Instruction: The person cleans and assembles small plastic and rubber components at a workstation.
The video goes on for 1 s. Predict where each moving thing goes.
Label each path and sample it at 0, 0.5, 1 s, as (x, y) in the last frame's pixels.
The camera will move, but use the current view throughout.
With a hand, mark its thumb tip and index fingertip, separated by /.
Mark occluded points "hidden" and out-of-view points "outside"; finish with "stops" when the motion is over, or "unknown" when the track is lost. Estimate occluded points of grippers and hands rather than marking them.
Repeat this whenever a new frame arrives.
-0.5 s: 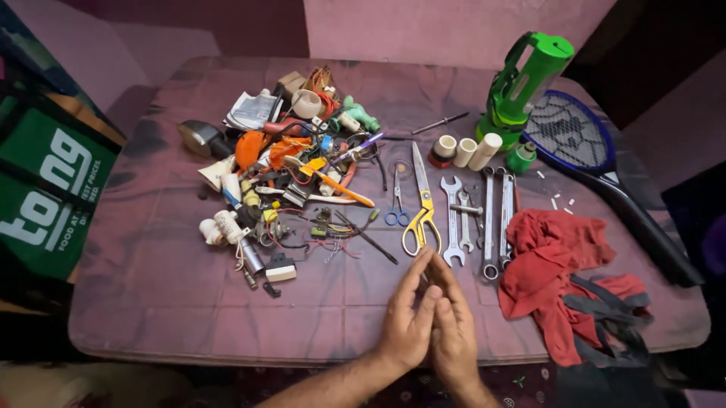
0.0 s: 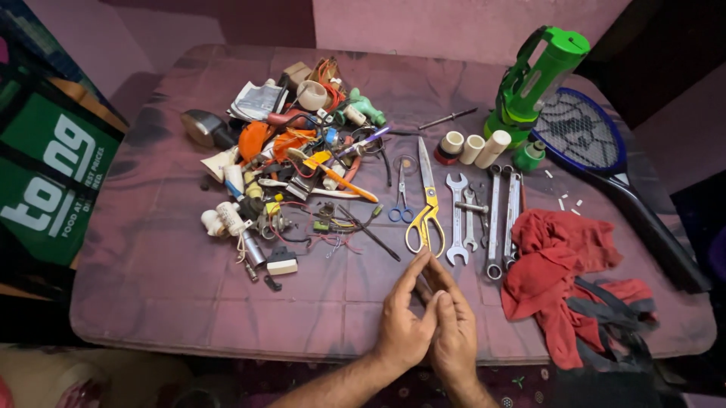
left hand: (438, 294)/(424, 253) (437, 294)/(422, 253) (296, 407)/(304, 396)

